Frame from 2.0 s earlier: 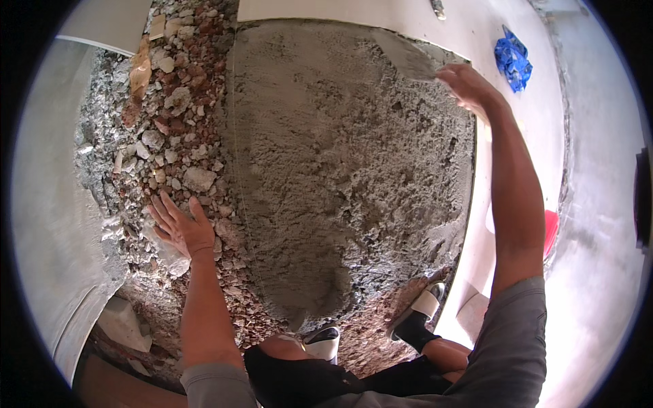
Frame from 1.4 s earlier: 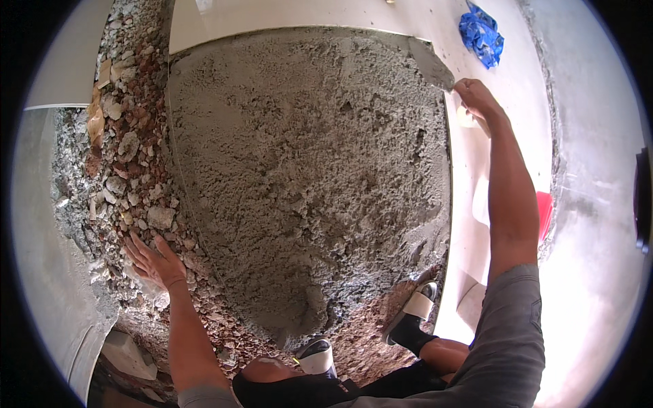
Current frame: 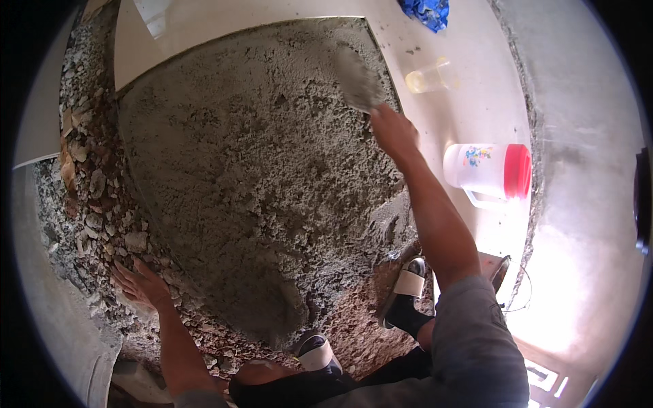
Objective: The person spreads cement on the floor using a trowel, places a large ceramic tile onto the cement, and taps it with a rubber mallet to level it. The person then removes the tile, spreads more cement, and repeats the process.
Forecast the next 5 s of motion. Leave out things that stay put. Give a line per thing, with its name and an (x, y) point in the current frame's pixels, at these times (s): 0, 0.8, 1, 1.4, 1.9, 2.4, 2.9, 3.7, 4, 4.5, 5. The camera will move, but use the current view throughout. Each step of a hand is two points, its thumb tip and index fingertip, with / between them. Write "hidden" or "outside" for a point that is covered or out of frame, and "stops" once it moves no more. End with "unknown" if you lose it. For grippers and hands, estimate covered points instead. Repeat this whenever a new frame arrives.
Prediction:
steel trowel with wooden handle: (363, 94) (248, 160) (226, 214) (250, 264) (272, 236) (333, 243) (361, 234) (379, 252) (380, 202) (378, 205) (353, 244)
left hand: (136, 259)/(112, 260) (140, 247)/(115, 252) (136, 247)/(114, 248) (213, 361)/(195, 357) (253, 377)/(242, 373) (275, 400)/(261, 401) outside (374, 313)/(368, 301) (322, 355)/(309, 347) (320, 373)/(308, 366) (284, 391)/(269, 388)
right hand: (377, 110)/(381, 113) (269, 168)/(278, 169) (246, 221)/(263, 212) (269, 268)/(285, 254) (311, 248)/(314, 226) (369, 231)/(372, 222) (394, 221)/(393, 215) (403, 252)/(408, 251) (387, 219)/(388, 205) (383, 215)/(381, 205) (385, 243)/(384, 234)

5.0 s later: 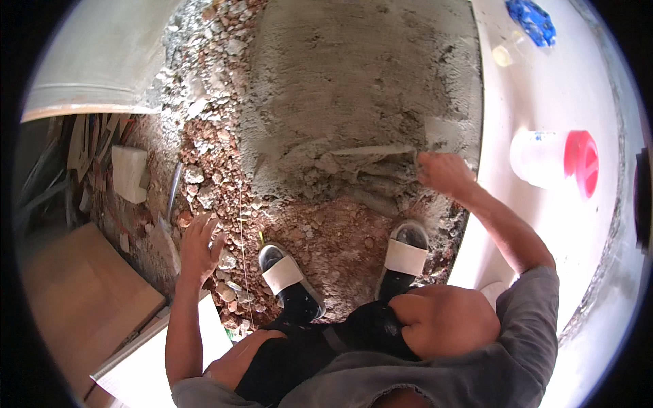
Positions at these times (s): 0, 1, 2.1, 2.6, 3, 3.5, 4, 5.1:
steel trowel with wooden handle: (393, 151) (256, 196) (417, 197) (436, 204) (449, 213) (495, 145) (456, 148) (398, 128)
left hand: (221, 235)/(213, 220) (213, 221)/(212, 212) (202, 200)/(205, 191) (205, 193)/(209, 184) (205, 194)/(208, 185) (194, 204)/(197, 194) (185, 226)/(185, 219) (186, 222)/(186, 215)
right hand: (424, 171)/(426, 163) (267, 209)/(277, 202) (408, 222)/(406, 227) (427, 233)/(441, 234) (445, 238)/(455, 245) (491, 177)/(499, 181) (459, 176)/(467, 172) (414, 159)/(422, 148)

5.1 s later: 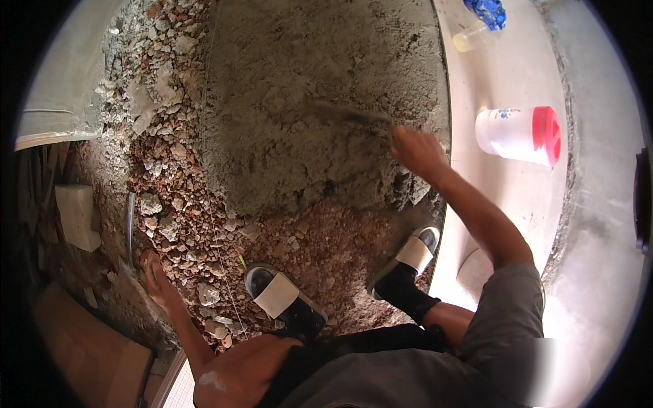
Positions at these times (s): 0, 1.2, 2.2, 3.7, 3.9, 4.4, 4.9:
steel trowel with wooden handle: (372, 119) (443, 122) (437, 123) (430, 145) (429, 169) (430, 210) (363, 207)
left hand: (153, 263)/(150, 253) (166, 152)/(154, 138) (174, 95)/(152, 87) (176, 96)/(152, 89) (178, 95)/(153, 88) (177, 90)/(154, 84) unknown
right hand: (393, 149)/(398, 136) (440, 152)/(439, 160) (446, 127)/(441, 147) (419, 165)/(423, 169) (427, 182)/(428, 184) (433, 220)/(426, 233) (381, 225)/(379, 234)

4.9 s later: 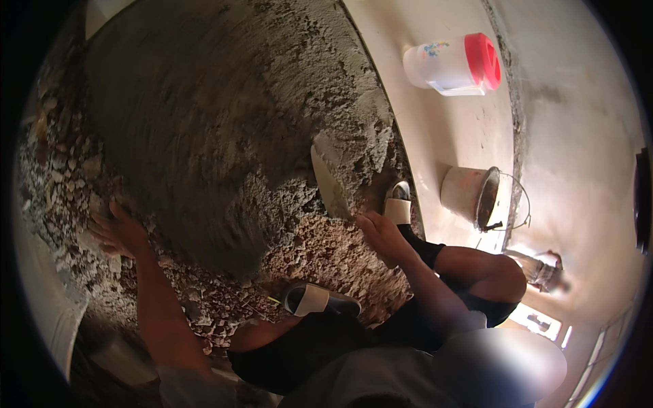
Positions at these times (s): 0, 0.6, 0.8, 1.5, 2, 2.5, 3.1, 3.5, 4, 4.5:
steel trowel with wooden handle: (338, 202) (329, 200) (306, 162) (289, 229) (265, 265) (302, 250) (326, 259) stops
right hand: (363, 213)/(363, 216) (350, 227)/(352, 212) (328, 207)/(330, 192) (299, 247)/(302, 248) (284, 266)/(300, 255) (328, 254)/(337, 240) (223, 397)/(153, 380) (509, 219)/(495, 201) (547, 217)/(538, 202) (557, 345)/(552, 346)

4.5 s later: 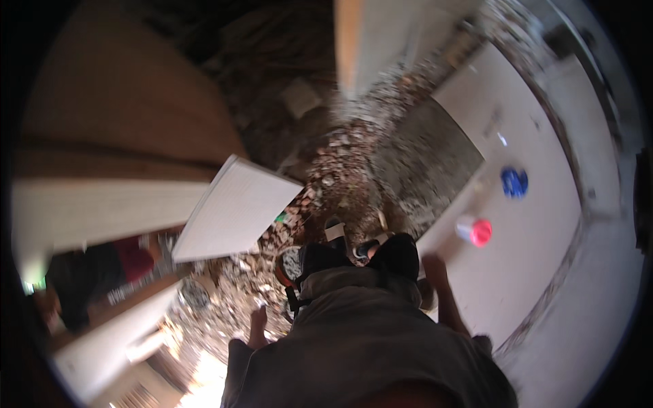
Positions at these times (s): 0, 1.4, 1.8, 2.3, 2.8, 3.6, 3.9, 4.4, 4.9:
large beige ceramic tile: (439, 26) (439, 26) (429, 27) (427, 28) (428, 41) (425, 70) (434, 83) (432, 118) (431, 116)
left hand: (263, 302)/(264, 308) (415, 28)/(408, 30) (414, 18)/(405, 19) (421, 20)/(415, 24) (418, 43)/(412, 44) (403, 88)/(400, 83) (413, 112)/(413, 98) (384, 121)/(384, 116) (401, 115)/(398, 110)
right hand: (419, 263)/(418, 256) (376, 237)/(366, 243) (350, 228)/(339, 231) (345, 220)/(337, 229) (353, 219)/(347, 227) (434, 59)/(433, 66) (449, 76)/(446, 83) (465, 116)/(464, 123) (464, 114)/(463, 122)

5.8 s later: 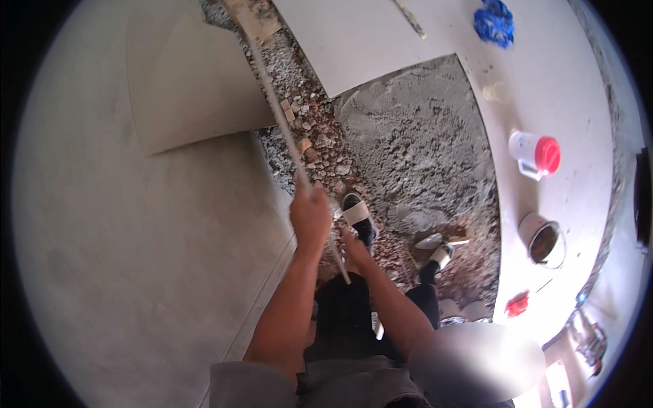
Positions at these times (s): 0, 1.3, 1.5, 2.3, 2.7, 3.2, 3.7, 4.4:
large beige ceramic tile: (291, 148) (294, 226) (356, 215) (475, 282) (468, 257) (441, 189) (435, 148) (427, 145)
left hand: (317, 186)/(303, 179) (213, 372)/(205, 357) (240, 368)/(228, 342) (389, 353)/(379, 347) (385, 319)/(381, 322) (355, 248)/(362, 248) (351, 199)/(358, 198) (343, 194)/(353, 191)
right hand: (341, 228)/(338, 233) (401, 245)/(395, 248) (435, 261)/(422, 267) (540, 254)/(535, 263) (544, 237)/(541, 240) (505, 168)/(503, 178) (491, 136)/(489, 143) (487, 131)/(487, 135)

